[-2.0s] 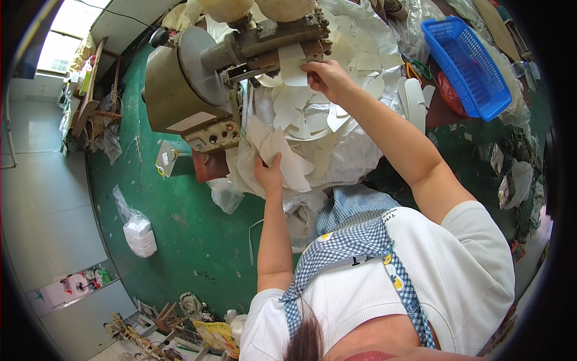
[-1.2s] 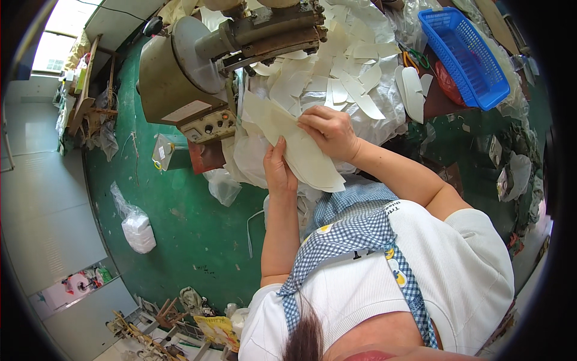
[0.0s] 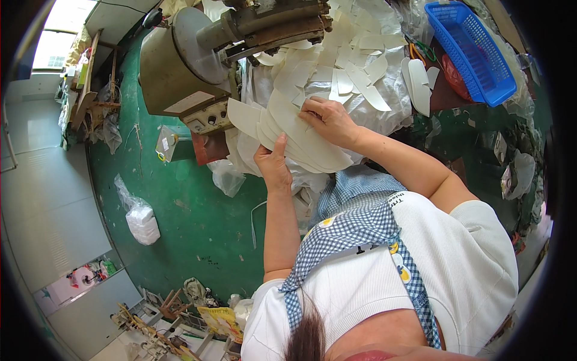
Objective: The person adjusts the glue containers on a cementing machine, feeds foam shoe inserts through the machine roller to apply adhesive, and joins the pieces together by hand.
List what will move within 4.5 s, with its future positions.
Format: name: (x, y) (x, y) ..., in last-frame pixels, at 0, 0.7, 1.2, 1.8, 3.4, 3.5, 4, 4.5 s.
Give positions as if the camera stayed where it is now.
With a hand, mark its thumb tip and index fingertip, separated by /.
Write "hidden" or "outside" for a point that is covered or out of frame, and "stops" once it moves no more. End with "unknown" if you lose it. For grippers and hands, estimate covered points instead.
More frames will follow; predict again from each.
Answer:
stack of white foam inserts: (284, 138) (286, 139) (277, 129) (287, 140) (285, 130) (290, 123) (285, 125) (291, 141)
white foam insert: (302, 129) (306, 135) (291, 142) (306, 49) hidden hidden hidden hidden
white foam insert: hidden hidden hidden hidden hidden (302, 123) (315, 119) (300, 50)
left hand: (282, 135)/(278, 126) (281, 132)/(278, 125) (282, 131)/(280, 128) (278, 140)/(272, 132) (278, 132)/(277, 124) (281, 127)/(281, 118) (282, 126)/(284, 123) (281, 146)/(282, 140)
right hand: (305, 115)/(306, 112) (305, 116)/(301, 106) (315, 123)/(311, 119) (313, 35)/(323, 33) (301, 95)/(310, 92) (307, 117)/(313, 108) (318, 99)/(313, 88) (306, 37)/(309, 34)

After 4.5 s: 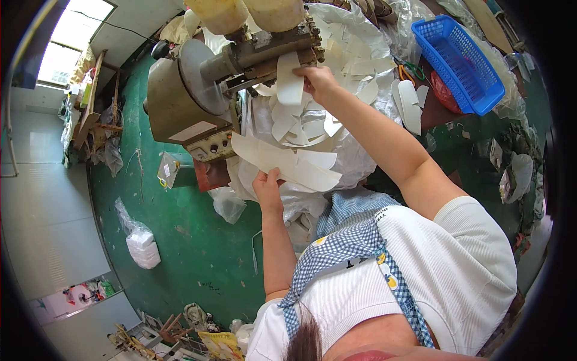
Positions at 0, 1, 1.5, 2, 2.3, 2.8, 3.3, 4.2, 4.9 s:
stack of white foam inserts: (284, 163) (294, 157) (291, 166) (310, 160) (334, 115) (352, 84) (353, 72) (344, 78) (348, 76)
white foam insert: hidden (311, 167) (288, 85) (295, 84) (308, 63) (327, 18) hidden hidden hidden
left hand: (275, 168)/(276, 163) (286, 154)/(291, 152) (274, 167)/(278, 170) (293, 160)/(296, 163) (309, 114)/(311, 114) (345, 81)/(342, 83) (346, 70)/(346, 72) (338, 77)/(336, 80) (343, 74)/(342, 78)
right hand: (294, 69)/(297, 66) (301, 147)/(298, 142) (296, 73)/(309, 65) (328, 66)/(326, 73) (329, 62)/(322, 77) (341, 14)/(332, 24) (341, 4)/outside outside outside

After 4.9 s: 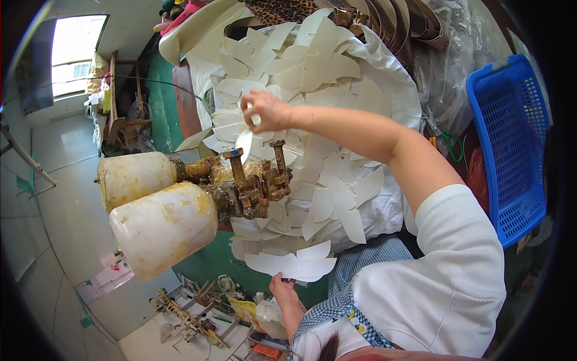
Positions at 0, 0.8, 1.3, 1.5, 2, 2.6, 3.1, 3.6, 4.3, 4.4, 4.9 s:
stack of white foam inserts: (290, 264) (272, 271) (228, 301) (224, 303) (213, 295) hidden hidden hidden hidden hidden hidden
white foam insert: hidden hidden hidden hidden (222, 333) (218, 312) (200, 307) hidden hidden hidden hidden
white foam insert: hidden hidden hidden hidden hidden (213, 311) (210, 306) (208, 303) (234, 286) (236, 285) (224, 301)
white foam insert: hidden hidden hidden hidden hidden hidden hidden (242, 309) (242, 303) (251, 310) (225, 328)
left hand: (279, 273)/(279, 271) (260, 278)/(264, 274) (224, 303)/(230, 300) (230, 312)/(236, 306) (227, 307)/(228, 302) (219, 319)/(216, 313) (218, 314)/(217, 311) (217, 315)/(217, 311) (232, 292)/(236, 290) (232, 290)/(235, 287) (225, 309)/(223, 304)
right hand: (254, 128)/(255, 125) (303, 254)/(306, 242) (245, 314)/(251, 307) (236, 313)/(240, 308) (233, 329)/(234, 324) (226, 308)/(227, 302) (228, 321)/(227, 317) (247, 305)/(248, 300) (257, 305)/(258, 302) (264, 313)/(267, 311) (235, 330)/(236, 322)

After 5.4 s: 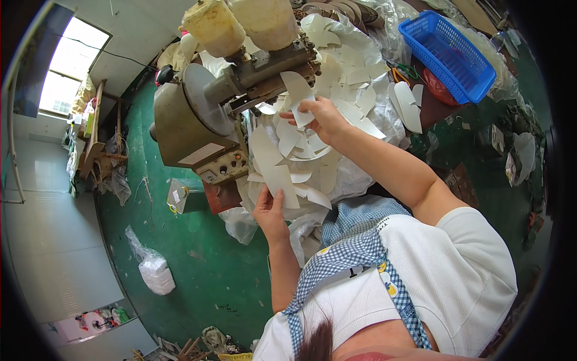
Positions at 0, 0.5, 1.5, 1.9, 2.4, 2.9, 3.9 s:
white foam insert: (273, 167) (270, 163) (288, 132) (301, 103) (286, 83) hidden hidden
white foam insert: (299, 97) (299, 98) (278, 75) hidden hidden hidden hidden
white foam insert: hidden hidden hidden hidden (299, 186) (293, 202) (296, 151)
white foam insert: hidden hidden hidden hidden hidden (279, 163) (332, 153)
left hand: (280, 193)/(271, 182) (277, 190)/(269, 178) (290, 154)/(285, 143) (299, 117)/(302, 115) (272, 167)/(277, 171) (286, 197)/(281, 192) (304, 155)/(302, 151)
right hand: (302, 110)/(299, 104) (304, 107)/(296, 108) (302, 147)/(302, 148) (313, 109)/(311, 113) (299, 92)/(295, 102) (308, 169)/(299, 161) (329, 142)/(322, 142)

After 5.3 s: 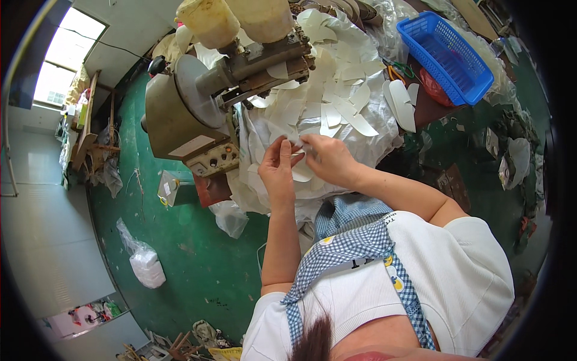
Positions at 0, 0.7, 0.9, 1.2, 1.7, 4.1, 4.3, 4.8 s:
white foam insert: (294, 144) (293, 85) (296, 62) hidden hidden hidden hidden hidden
stack of white foam inserts: (401, 105) (401, 105) (401, 105) (409, 87) (413, 80) (282, 141) (281, 135) (269, 154)
white foam insert: hidden hidden hidden hidden hidden (314, 99) (305, 79) (286, 64)
left hand: (281, 145)/(281, 139) (305, 171)/(305, 168) (309, 166)/(305, 167) (325, 154)/(318, 156) (408, 79)/(402, 84) (288, 135)/(290, 127) (293, 133)/(283, 126) (269, 144)/(269, 133)
right hand: (306, 157)/(304, 136) (312, 79)/(303, 88) (365, 105)/(364, 99) (412, 98)/(423, 85) (417, 81)/(419, 75) (319, 110)/(320, 111) (309, 86)/(308, 90) (307, 117)/(303, 117)

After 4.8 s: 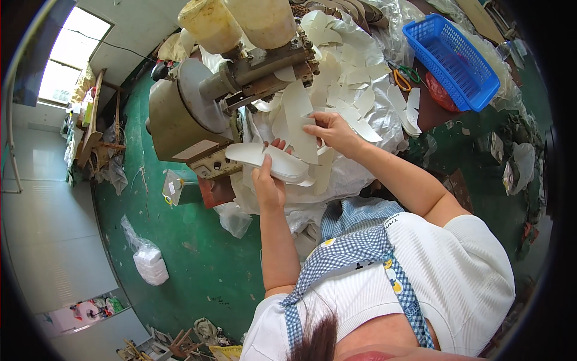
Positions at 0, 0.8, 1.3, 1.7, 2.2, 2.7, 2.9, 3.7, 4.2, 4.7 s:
stack of white foam inserts: (269, 162) (268, 153) (279, 142) (265, 149) (271, 155) (273, 145) (272, 154) (253, 161) (257, 143) (278, 153)
white foam insert: (300, 122) (278, 76) hidden hidden hidden hidden hidden hidden hidden hidden
white foam insert: hidden (297, 125) (292, 94) (280, 71) hidden hidden hidden hidden hidden hidden
white foam insert: hidden hidden hidden (302, 116) (297, 101) (281, 81) hidden hidden hidden hidden
white foam insert: hidden hidden hidden hidden hidden hidden hidden (296, 105) (284, 86) hidden
white foam insert: hidden hidden hidden hidden hidden hidden hidden (261, 149) (291, 138) (300, 94)
left hand: (267, 154)/(269, 142) (281, 147)/(275, 140) (293, 145)/(281, 136) (276, 145)/(276, 139) (287, 158)/(281, 150) (304, 148)/(294, 140) (278, 152)/(281, 147) (263, 165)/(254, 159) (286, 145)/(272, 137) (285, 156)/(282, 146)
right hand: (305, 128)/(302, 128) (307, 137)/(305, 135) (297, 88)/(298, 99) (310, 121)/(309, 126) (305, 108)/(305, 113) (303, 140)/(306, 143) (305, 128)/(306, 132) (300, 105)/(302, 107) (298, 124)/(297, 123) (305, 98)/(303, 97)

